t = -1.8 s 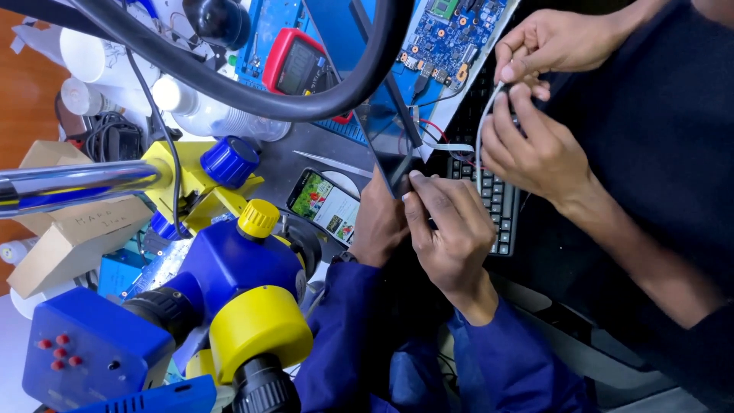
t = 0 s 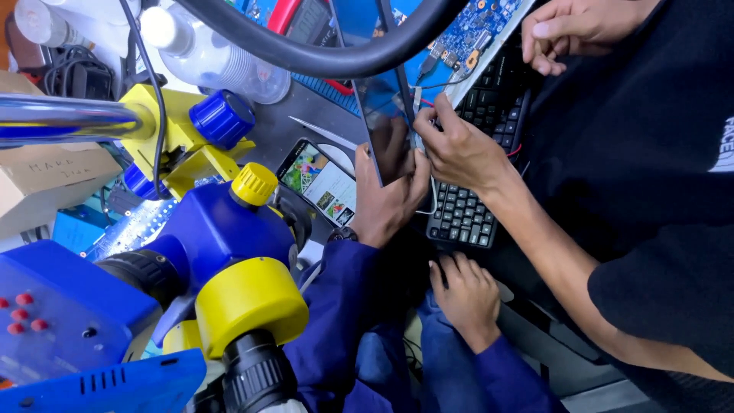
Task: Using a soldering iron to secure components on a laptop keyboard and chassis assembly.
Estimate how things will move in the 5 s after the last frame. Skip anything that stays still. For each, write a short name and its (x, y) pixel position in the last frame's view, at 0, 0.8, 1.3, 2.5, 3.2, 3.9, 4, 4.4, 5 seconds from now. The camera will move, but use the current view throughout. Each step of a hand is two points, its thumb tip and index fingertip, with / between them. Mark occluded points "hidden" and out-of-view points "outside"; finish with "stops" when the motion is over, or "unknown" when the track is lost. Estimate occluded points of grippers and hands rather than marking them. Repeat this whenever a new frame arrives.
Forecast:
black laptop screen panel: (376, 80) (386, 104) (383, 111) (385, 116) (387, 121) stops
left hand: (415, 140)/(417, 148) (420, 146)/(418, 183) stops
right hand: (430, 263)/(440, 257) (434, 264)/(438, 258) (434, 263)/(437, 258) (431, 255)/(434, 249) stops

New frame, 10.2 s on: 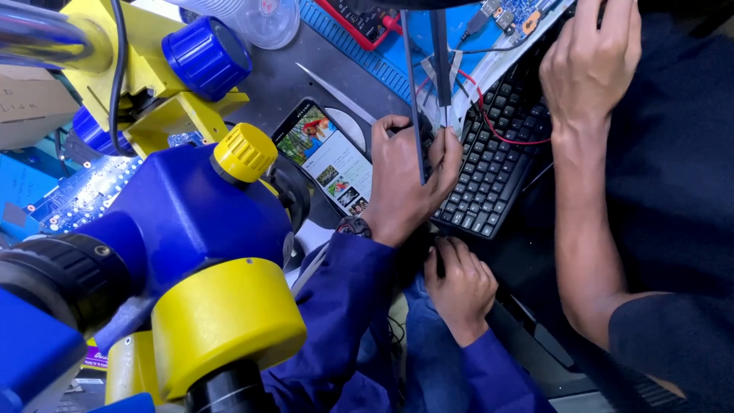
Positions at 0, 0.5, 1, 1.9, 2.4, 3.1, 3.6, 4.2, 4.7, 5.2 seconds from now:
black laptop screen panel: (417, 89) (419, 90) (419, 89) (406, 33) (427, 23) (443, 33) (436, 3) (428, 27) (415, 5) (418, 16)
left hand: (451, 136)/(444, 163) (456, 138)/(448, 162) (459, 138)/(452, 149) (448, 139)/(451, 132) (479, 123)/(459, 157) (485, 124)/(465, 163) (486, 125)/(461, 157) (481, 133)/(467, 153) (470, 132)/(460, 152) (468, 133)/(461, 154)

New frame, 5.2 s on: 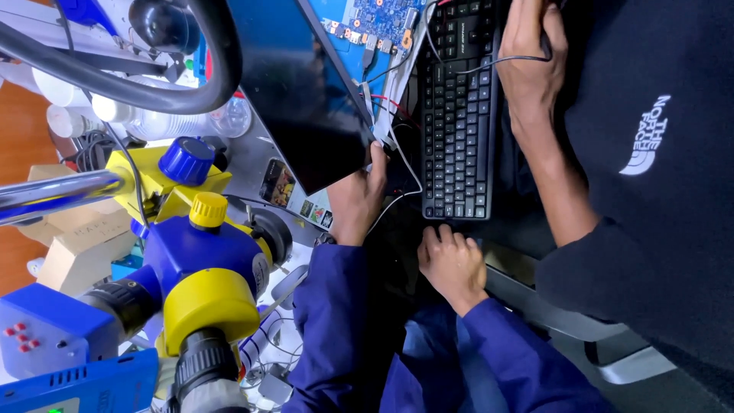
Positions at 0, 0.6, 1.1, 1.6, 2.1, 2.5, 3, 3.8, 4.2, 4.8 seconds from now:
black laptop screen panel: (300, 92) (305, 96) (307, 105) (312, 112) (317, 116) (327, 118) (325, 122) (328, 125) stops
left hand: (374, 150)/(383, 166) (377, 156)/(383, 172) (375, 147)/(377, 166) (374, 150)/(377, 169) (367, 149)/(376, 168) (369, 157)/(373, 144) (370, 156)/(374, 162) stops

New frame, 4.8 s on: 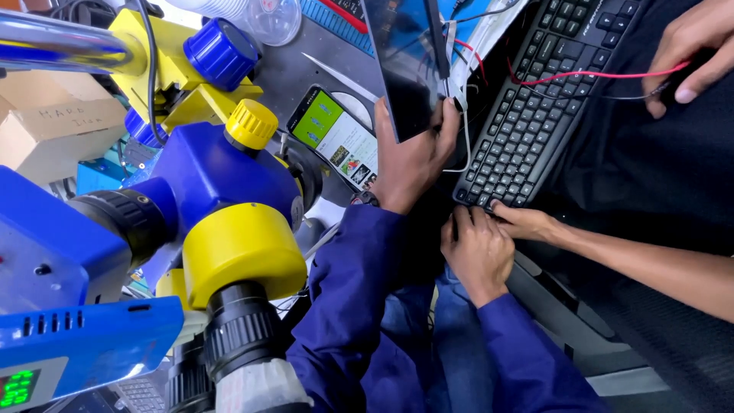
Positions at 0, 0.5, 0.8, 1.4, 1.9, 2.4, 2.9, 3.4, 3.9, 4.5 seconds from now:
black laptop screen panel: (405, 62) (406, 64) (406, 65) (406, 67) (404, 66) (403, 65) (399, 62) (398, 51) outside outside
left hand: (445, 108)/(444, 114) (445, 111)/(446, 114) (444, 112)/(447, 106) (446, 109)/(446, 108) (448, 107)/(444, 121) (444, 108)/(444, 113) (447, 106)/(446, 125) (455, 99)/(451, 121) (466, 106)/(458, 116) (476, 95)/(473, 117)
right hand: (454, 217)/(458, 218) (455, 217)/(458, 218) (456, 216)/(458, 218) (455, 217)/(459, 218) (456, 217)/(459, 217) (455, 217)/(460, 217) (457, 217)/(461, 218) (459, 219)/(463, 219) (465, 221)/(468, 217) (470, 220)/(472, 218)

